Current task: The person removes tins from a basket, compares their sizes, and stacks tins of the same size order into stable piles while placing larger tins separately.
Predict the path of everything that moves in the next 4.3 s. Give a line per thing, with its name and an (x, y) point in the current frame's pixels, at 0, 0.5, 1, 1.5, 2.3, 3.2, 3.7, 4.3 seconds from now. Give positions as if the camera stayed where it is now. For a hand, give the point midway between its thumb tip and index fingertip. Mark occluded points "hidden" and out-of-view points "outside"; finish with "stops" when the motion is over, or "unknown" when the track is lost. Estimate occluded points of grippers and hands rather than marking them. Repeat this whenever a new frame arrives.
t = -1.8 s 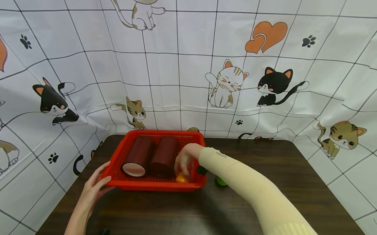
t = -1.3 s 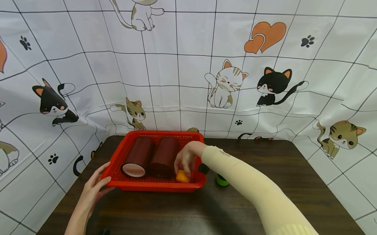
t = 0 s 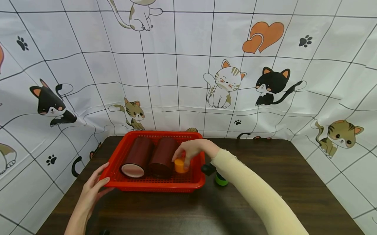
small orange tin: (181, 165) (183, 159) (191, 153) (204, 153) (220, 155) (226, 165) stops
right hand: (177, 165) (179, 158) (186, 152) (198, 153) (214, 154) (221, 163) stops

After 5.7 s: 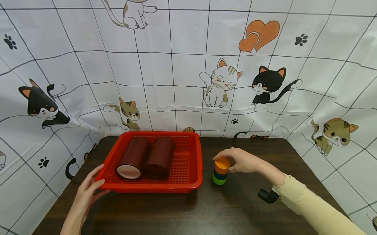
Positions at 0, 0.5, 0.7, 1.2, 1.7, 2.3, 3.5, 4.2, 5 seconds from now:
right hand: (219, 165) (218, 164) (217, 161) (214, 152) (199, 145) (182, 140) (154, 154) (152, 164) (152, 169)

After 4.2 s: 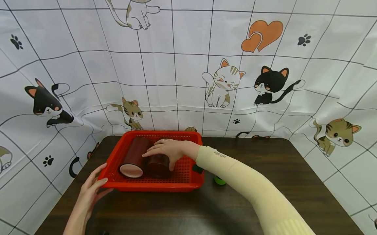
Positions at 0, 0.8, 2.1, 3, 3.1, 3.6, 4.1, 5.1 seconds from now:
large maroon tin with maroon lid: (159, 163) (159, 163) (163, 162) (162, 160) (162, 160) (161, 158) (157, 153) (184, 127)
right hand: (155, 163) (154, 168) (157, 170) (151, 161) (150, 161) (151, 159) (150, 153) (183, 118)

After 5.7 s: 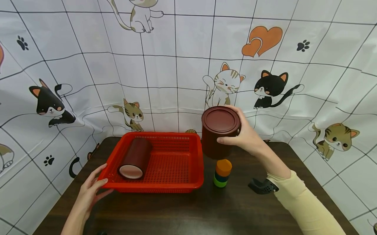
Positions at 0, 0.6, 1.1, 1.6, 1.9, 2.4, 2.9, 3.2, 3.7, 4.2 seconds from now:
large maroon tin with maroon lid: (220, 133) (247, 149) (258, 159) (259, 165) (257, 164) (256, 170) (255, 173) stops
right hand: (219, 122) (247, 137) (257, 147) (259, 153) (259, 154) (258, 159) (257, 161) stops

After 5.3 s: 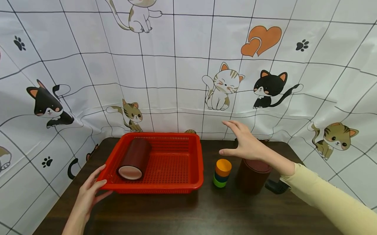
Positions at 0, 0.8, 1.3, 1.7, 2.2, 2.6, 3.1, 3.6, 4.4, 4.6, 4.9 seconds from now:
large maroon tin with white lid: (135, 159) (135, 159) (135, 159) (135, 159) (135, 159) (135, 159) (135, 160) (136, 160) (141, 161) (142, 160) (144, 161)
right hand: (219, 136) (169, 134) (147, 141) (138, 150) (132, 160) (129, 167) (129, 171) (130, 172) (133, 172) stops

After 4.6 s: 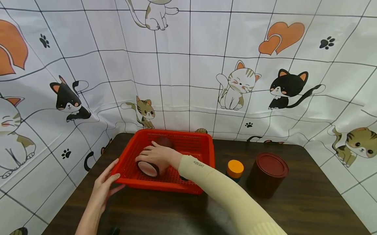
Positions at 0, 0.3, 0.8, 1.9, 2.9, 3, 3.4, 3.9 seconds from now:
large maroon tin with white lid: (154, 157) (156, 158) (155, 156) (154, 152) (167, 140) (168, 139) (180, 140) (211, 144)
right hand: (146, 168) (146, 168) (144, 162) (147, 151) (163, 132) (165, 132) (176, 131) (209, 133)

